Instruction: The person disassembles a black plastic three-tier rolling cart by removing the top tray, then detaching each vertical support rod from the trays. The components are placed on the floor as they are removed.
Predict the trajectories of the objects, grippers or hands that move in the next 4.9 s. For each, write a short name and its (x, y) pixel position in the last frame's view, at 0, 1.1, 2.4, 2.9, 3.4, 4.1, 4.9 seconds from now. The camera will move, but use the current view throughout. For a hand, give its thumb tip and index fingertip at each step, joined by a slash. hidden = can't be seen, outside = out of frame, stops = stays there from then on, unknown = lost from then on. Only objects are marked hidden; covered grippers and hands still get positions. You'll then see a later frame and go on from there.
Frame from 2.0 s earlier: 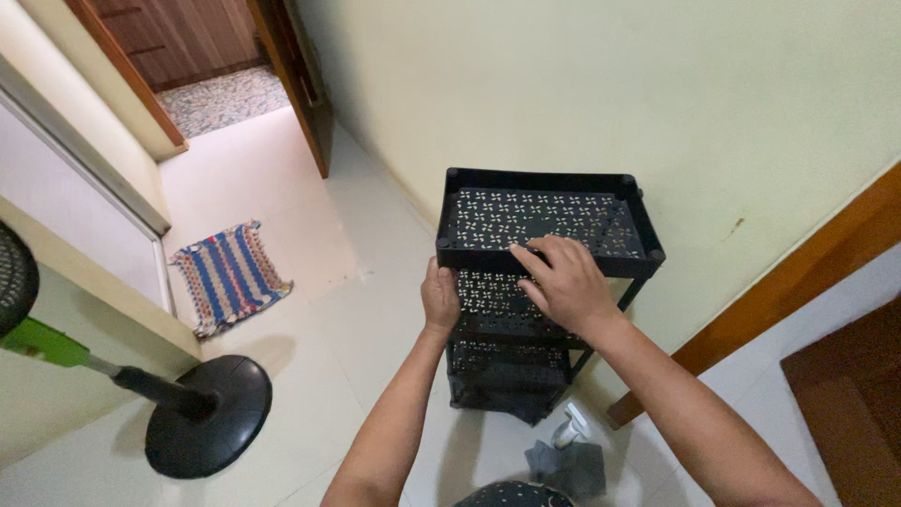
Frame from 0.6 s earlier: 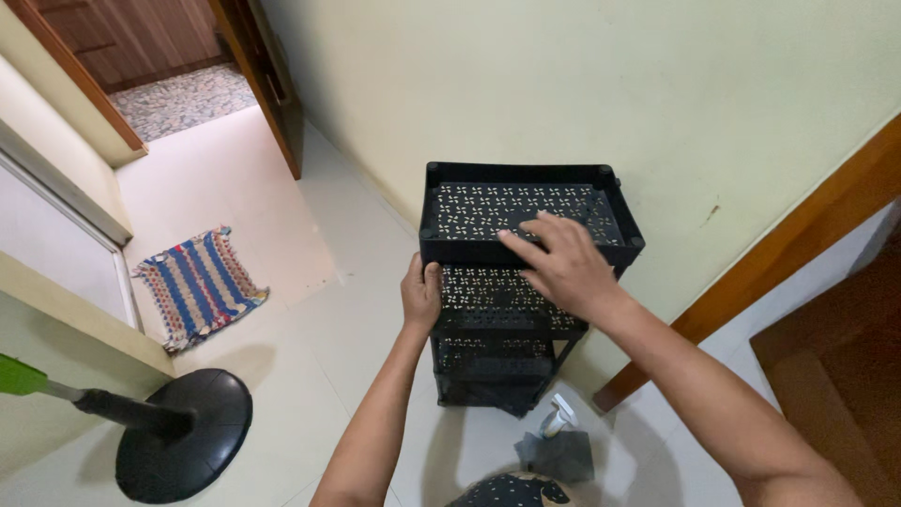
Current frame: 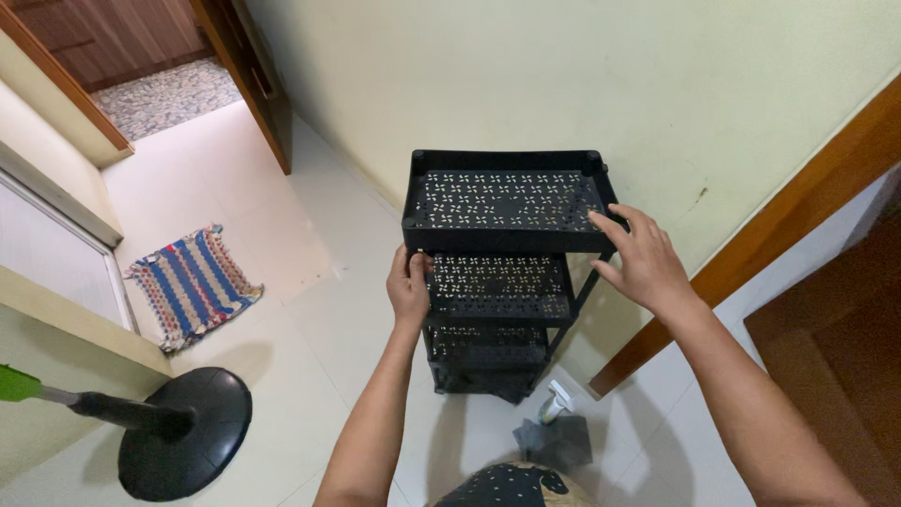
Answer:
black perforated tray: (510, 201) (501, 216) (466, 225) (423, 199) (417, 193) (427, 216) (436, 229)
black tray with four rods: (498, 287) (486, 300) (451, 305) (434, 309) (419, 307) (403, 327) (402, 330)
black rolling cart base: (489, 355) (470, 365) (454, 362) (435, 366) (427, 361) (409, 377) (433, 370)
left hand: (417, 253)/(416, 239) (589, 296)/(594, 305) (510, 325)/(510, 338) (371, 286)/(362, 281) (475, 275)/(474, 263) (450, 313)/(443, 286) (420, 326)/(423, 314)
right hand: (596, 266)/(595, 217) (583, 291)/(575, 244) (563, 215)/(552, 208) (487, 285)/(475, 245) (478, 256)/(457, 242) (444, 311)/(406, 279) (425, 314)/(415, 300)

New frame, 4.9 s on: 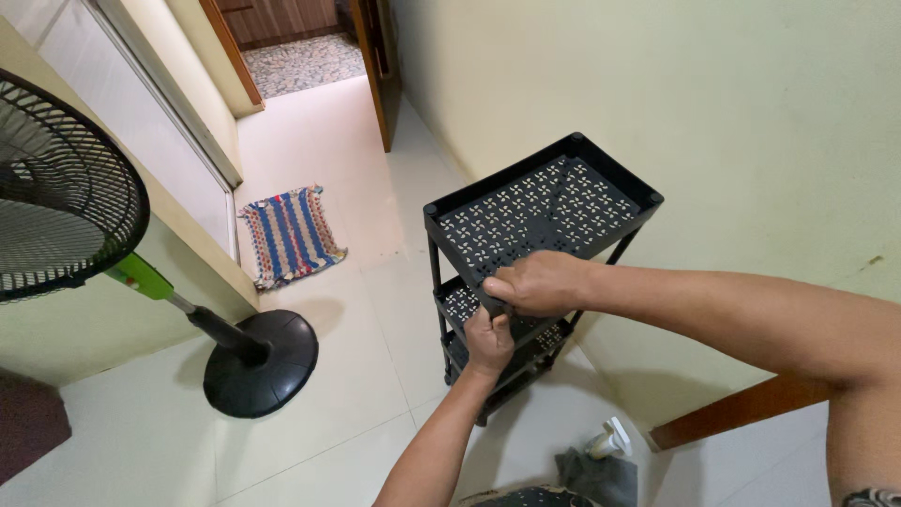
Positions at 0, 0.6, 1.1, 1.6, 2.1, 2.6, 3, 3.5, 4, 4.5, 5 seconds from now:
black perforated tray: (542, 218) (554, 217) (556, 210) (562, 205) (546, 215) (520, 205) (525, 213) (529, 214) (530, 209) (510, 202) (491, 213)
black tray with four rods: (486, 313) (513, 312) (515, 316) (521, 309) (532, 298) (509, 290) (509, 299) (512, 301) (516, 297) (508, 310) (502, 317)
black rolling cart base: (510, 359) (518, 358) (524, 354) (525, 355) (520, 355) (506, 349) (521, 358) (520, 359) (529, 357) (508, 366) (497, 375)
left hand: (507, 313)/(508, 302) (502, 305)/(508, 292) (507, 308)/(513, 295) (493, 298)/(500, 288) (456, 286)/(463, 267) (572, 307)/(563, 297) (642, 269)/(622, 255) (645, 276)/(617, 263) (644, 270)/(616, 252) (547, 289)/(515, 270) (596, 265)/(576, 262)
right hand: (513, 302)/(507, 285) (514, 299)/(498, 277) (495, 316)/(494, 303) (506, 302)/(499, 298) (631, 245)/(683, 200) (596, 262)/(596, 273) (601, 266)/(601, 272) (598, 268)/(597, 276) (602, 286)/(599, 266) (580, 237)/(575, 240) (568, 256)/(571, 263)

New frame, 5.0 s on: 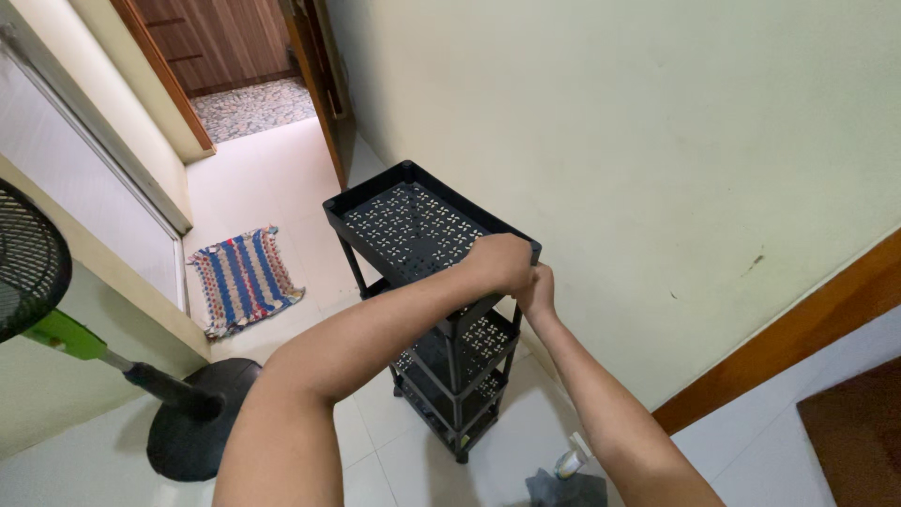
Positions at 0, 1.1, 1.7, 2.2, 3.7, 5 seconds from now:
black perforated tray: (427, 237) (427, 243) (384, 255) (374, 241) (519, 407) outside
black tray with four rods: (450, 338) (436, 324) (409, 362) (392, 361) (393, 331) (386, 439)
black rolling cart base: (448, 397) (429, 380) (418, 418) (396, 426) (423, 386) (401, 486)
left hand: (528, 282)/(510, 279) (517, 375)/(510, 349) (469, 314)/(478, 303) (448, 321)/(464, 315) (405, 391)/(400, 392) (371, 482)/(393, 476)
right hand: (509, 274)/(513, 280) (506, 266)/(500, 269) (439, 329)/(449, 243) (434, 281)/(444, 258) (535, 434)/(562, 425) (357, 478)/(346, 452)

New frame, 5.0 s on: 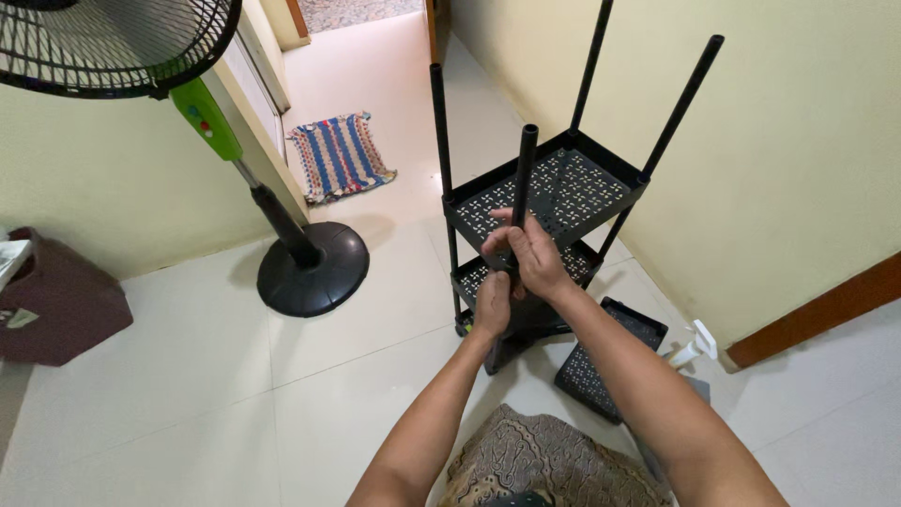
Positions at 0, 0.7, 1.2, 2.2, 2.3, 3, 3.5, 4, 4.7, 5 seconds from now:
black tray with four rods: (546, 197) (546, 211) (549, 208) (560, 214) (555, 214) (501, 215) (505, 220) (506, 216) (489, 208) (493, 207)
black rolling cart base: (528, 284) (527, 294) (520, 295) (524, 295) (531, 293) (491, 296) (485, 296) (483, 287) (471, 283) (472, 280)
left hand: (502, 271)/(516, 280) (490, 270)/(519, 278) (495, 281)/(504, 263) (495, 275)/(500, 266) (492, 272)/(493, 263) (485, 271)/(475, 265) (556, 250)/(555, 243) (548, 245)/(551, 241) (518, 288)/(529, 291) (516, 284)/(524, 286)
right hand: (514, 228)/(495, 215) (513, 226)/(507, 245) (501, 266)/(499, 243) (542, 245)/(550, 218) (647, 223)/(671, 205) (578, 287)/(576, 270) (571, 270)/(580, 256) (559, 277)/(571, 263) (515, 298)/(523, 279) (509, 298)/(515, 281)

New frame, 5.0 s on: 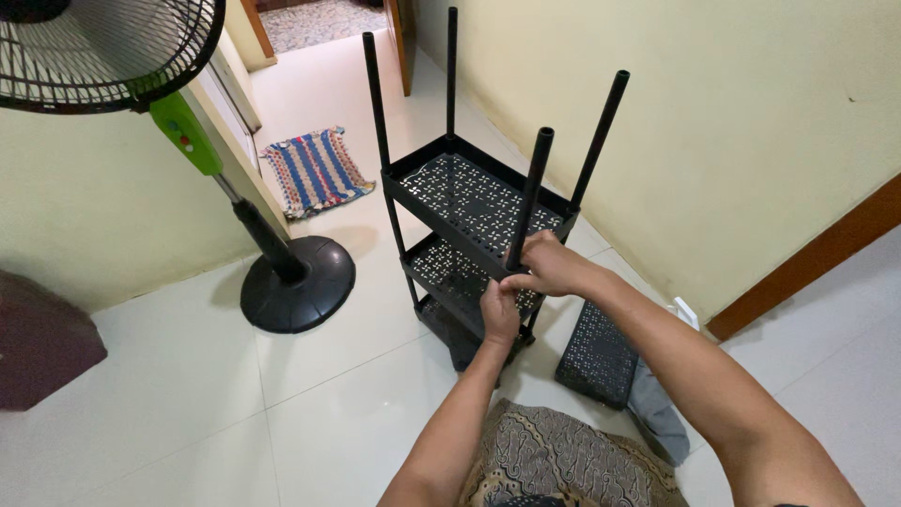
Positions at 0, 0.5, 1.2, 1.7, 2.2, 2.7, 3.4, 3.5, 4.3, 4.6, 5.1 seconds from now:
black tray with four rods: (479, 204) (474, 201) (449, 219) (450, 213) (454, 202) (472, 207) (509, 217) (503, 219) (485, 258) (480, 264) (481, 267)
black rolling cart base: (462, 282) (468, 283) (458, 329) (457, 318) (458, 305) (462, 304) (477, 298) (478, 299) (465, 343) (467, 349) (465, 353)
left hand: (506, 280)/(513, 282) (486, 281)/(498, 271) (503, 303)/(493, 286) (516, 269)/(526, 268) (512, 264)/(522, 267) (459, 337)/(465, 323) (424, 204)/(411, 174) (420, 210)/(402, 177) (372, 315)/(358, 280) (369, 222)/(381, 220) (376, 208)/(406, 225)
right hand: (502, 291)/(506, 275) (534, 258)/(541, 236) (525, 257)/(522, 245) (516, 269)/(515, 254) (513, 258)/(515, 246) (537, 240)/(542, 242) (599, 215)/(592, 221) (593, 215)/(585, 223) (556, 206)/(555, 208) stops

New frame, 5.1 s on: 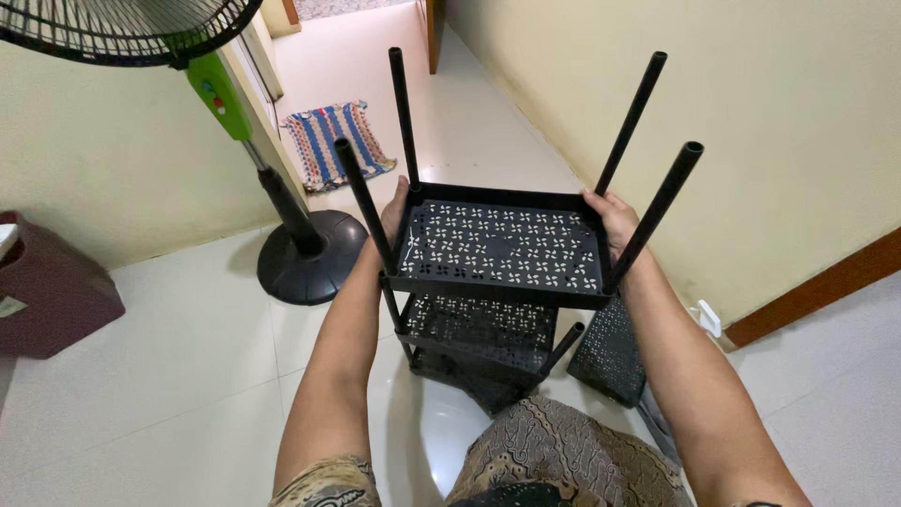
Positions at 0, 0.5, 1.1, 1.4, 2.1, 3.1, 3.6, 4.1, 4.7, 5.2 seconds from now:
black tray with four rods: (503, 245) (486, 196) (500, 193) (504, 193) (506, 200) (779, 224) (708, 302) (767, 409) (785, 422) (753, 422)
black rolling cart base: (479, 330) (478, 293) (486, 299) (483, 312) (490, 311) (510, 269) stops
left hand: (402, 178)/(429, 197) (376, 199)/(400, 201) (415, 238)/(424, 223) (419, 243)/(437, 240) (417, 246)/(433, 257) (599, 296)/(607, 291) (629, 328)/(615, 319) (608, 342)/(610, 343) (580, 356)/(583, 358) (575, 362)/(578, 360)
right hand: (586, 193)/(581, 194) (624, 186)/(632, 174) (540, 281)/(514, 243) (521, 259)/(519, 252) (513, 259)/(515, 256) (838, 322)/(824, 286) (759, 396)/(741, 367) (853, 457)/(837, 458) (731, 419)/(734, 427) (710, 406)/(711, 412)

